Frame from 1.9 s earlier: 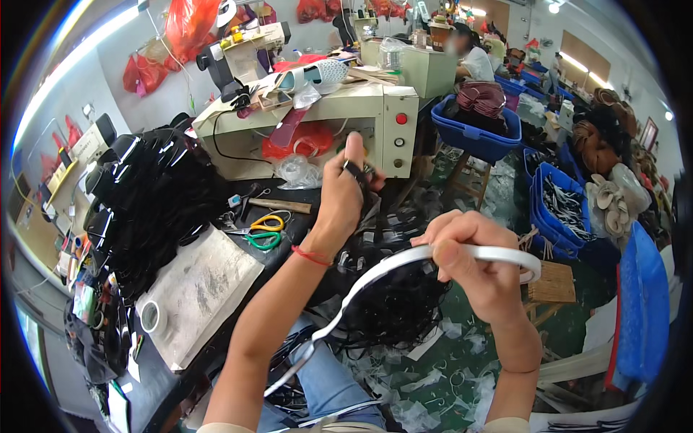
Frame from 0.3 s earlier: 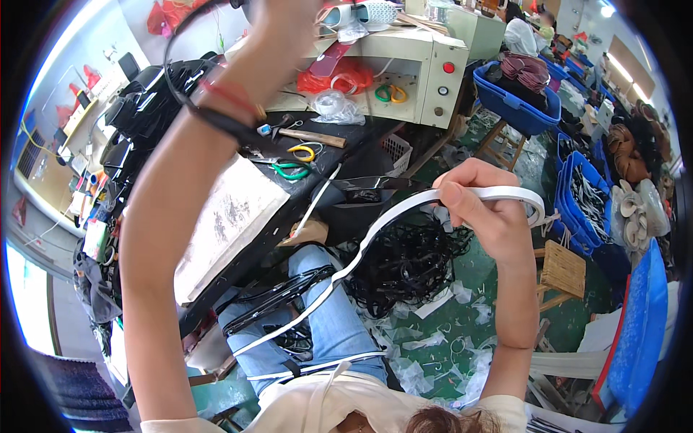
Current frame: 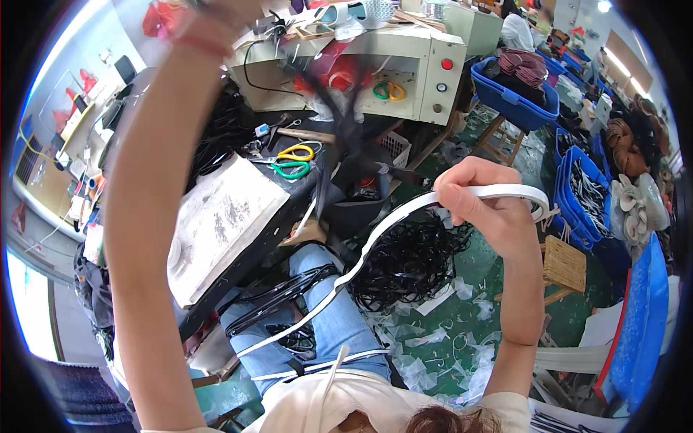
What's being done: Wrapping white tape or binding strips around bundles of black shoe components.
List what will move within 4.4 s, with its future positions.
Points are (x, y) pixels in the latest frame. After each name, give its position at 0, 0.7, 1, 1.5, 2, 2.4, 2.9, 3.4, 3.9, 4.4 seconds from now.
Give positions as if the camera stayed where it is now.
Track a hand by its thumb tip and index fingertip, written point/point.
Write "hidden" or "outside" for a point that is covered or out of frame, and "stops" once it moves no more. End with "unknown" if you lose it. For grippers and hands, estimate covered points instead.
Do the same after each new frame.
white tape roll: (498, 198) (402, 166) (514, 96) (505, 188) (513, 188) (494, 207) (478, 195) (396, 227) (403, 216) (365, 300)
long black strip with white tape: (374, 233) (290, 219) (181, 213) (294, 266) (354, 238) (372, 249) (377, 241) (345, 249) (286, 297) (321, 307)
right hand: (442, 194)/(440, 198) (331, 184)/(333, 192) (383, 88)/(373, 104) (408, 187)/(413, 176) (451, 189)/(447, 179) (425, 214)/(426, 205) (437, 204)/(437, 204) (355, 244)/(357, 237) (373, 234)/(375, 233) (339, 301)/(340, 296)

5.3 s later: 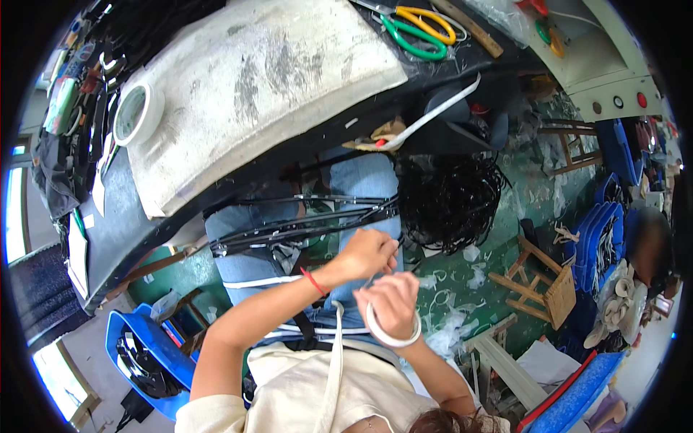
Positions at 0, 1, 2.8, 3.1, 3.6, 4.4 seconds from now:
white tape roll: (393, 324) (423, 252) (431, 233) stops
long black strip with white tape: (370, 279) (356, 253) (366, 251) (368, 249) (312, 260) (372, 246)
left hand: (397, 242)/(391, 257) (335, 256)/(340, 256) (357, 258)/(348, 252) (342, 257)/(335, 258) (218, 281)/(215, 283) (362, 255)/(352, 254)
right hand: (364, 292)/(369, 291) (383, 245)/(388, 241) (402, 233)/(390, 237) stops

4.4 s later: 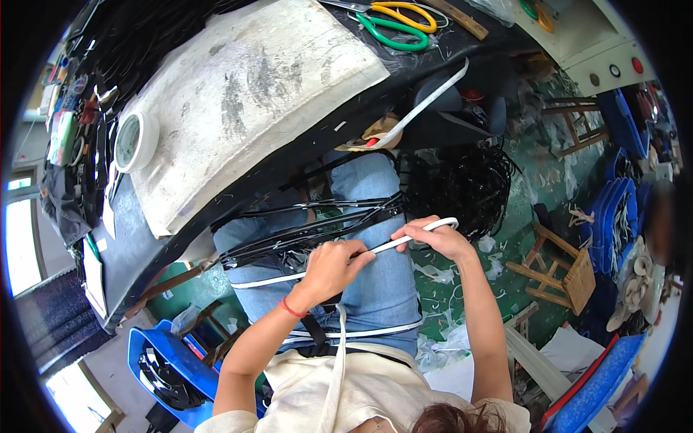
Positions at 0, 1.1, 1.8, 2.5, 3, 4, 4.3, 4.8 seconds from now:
white tape roll: (439, 225) (439, 224) (443, 224) (445, 229) (438, 246) (457, 240) (658, 265) hidden
long black strip with white tape: (381, 248) (319, 265) (346, 255) (324, 259) (337, 257) (355, 274) (495, 262) (551, 184)
left hand: (370, 257)/(361, 257) (215, 280)/(212, 274) (284, 275)/(280, 279) (228, 281)/(226, 286) (290, 280)/(284, 256) (288, 298)/(288, 303) (350, 282)/(362, 270) (422, 235)/(440, 176)
right hand: (406, 232)/(394, 238) (408, 231)/(396, 235) (413, 227)/(400, 234) (408, 234)/(405, 232) (407, 233)/(409, 231) (426, 239)/(425, 241) (661, 235)/(656, 223) unknown

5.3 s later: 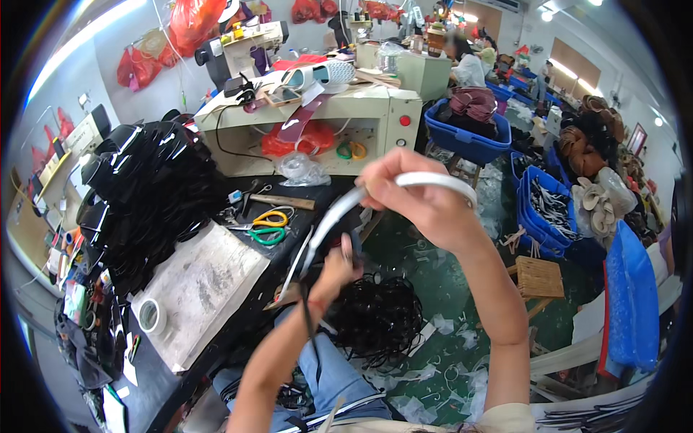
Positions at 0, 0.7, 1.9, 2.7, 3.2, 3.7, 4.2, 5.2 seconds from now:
white tape roll: (435, 186) (458, 234) (434, 259) (365, 340) (360, 345) (361, 339) stops
long black strip with white tape: (323, 229) (367, 281) (346, 313) (293, 388) (325, 367) (318, 369) (327, 362) (288, 394)
left hand: (345, 236)/(362, 262) (324, 163)/(368, 172) (392, 326)/(402, 295) (238, 415)/(233, 408) (316, 373)/(314, 376) (298, 381)/(299, 385) (317, 369)/(316, 376) (207, 432)/outside
right hand: (372, 183)/(371, 184) (420, 228)/(414, 227) (382, 268)/(381, 255) (340, 350)/(345, 348) (337, 357)/(341, 356) (338, 350)/(336, 354) stops

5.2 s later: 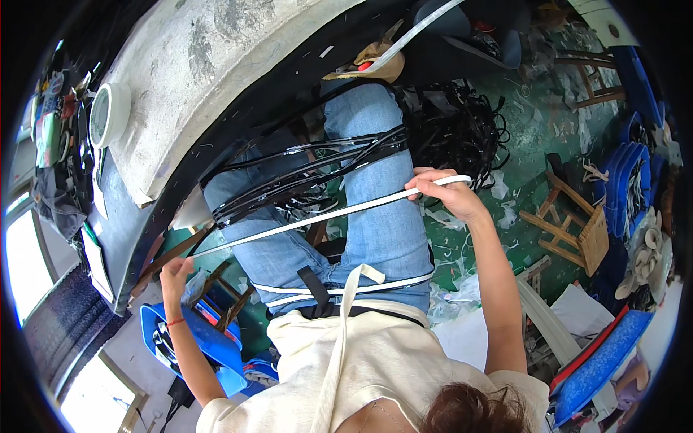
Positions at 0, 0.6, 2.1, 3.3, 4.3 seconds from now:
long black strip with white tape: (309, 221) (350, 212) (303, 223) (304, 218) (364, 206)
left hand: (191, 260)/(191, 267) (324, 226)/(318, 210) (182, 259)/(179, 255) (195, 254)/(194, 259) (325, 220)/(320, 221)

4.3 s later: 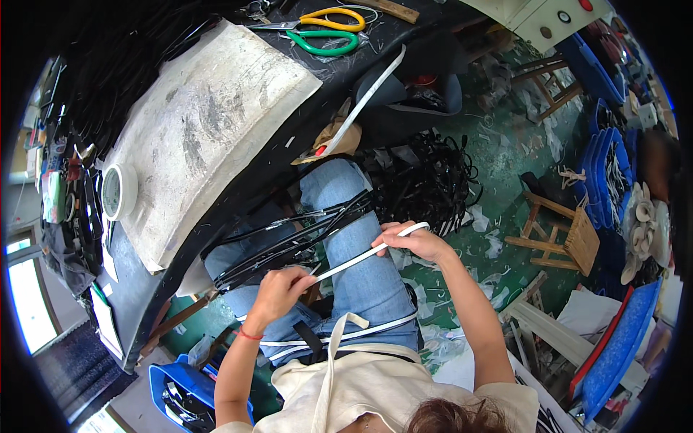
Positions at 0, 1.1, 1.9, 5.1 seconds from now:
white tape roll: (413, 229) (489, 236) (476, 305) hidden
long black strip with white tape: (344, 265) (328, 276) (340, 326) hidden
bundle of black strips: (295, 240) (295, 240) (295, 240) (374, 274)
left hand: (313, 280)/(308, 282) (260, 302)/(258, 300) (252, 331)/(246, 328) (267, 280)/(270, 263)
right hand: (385, 239)/(375, 246) (470, 209)/(472, 210) (457, 294)/(466, 289) unknown

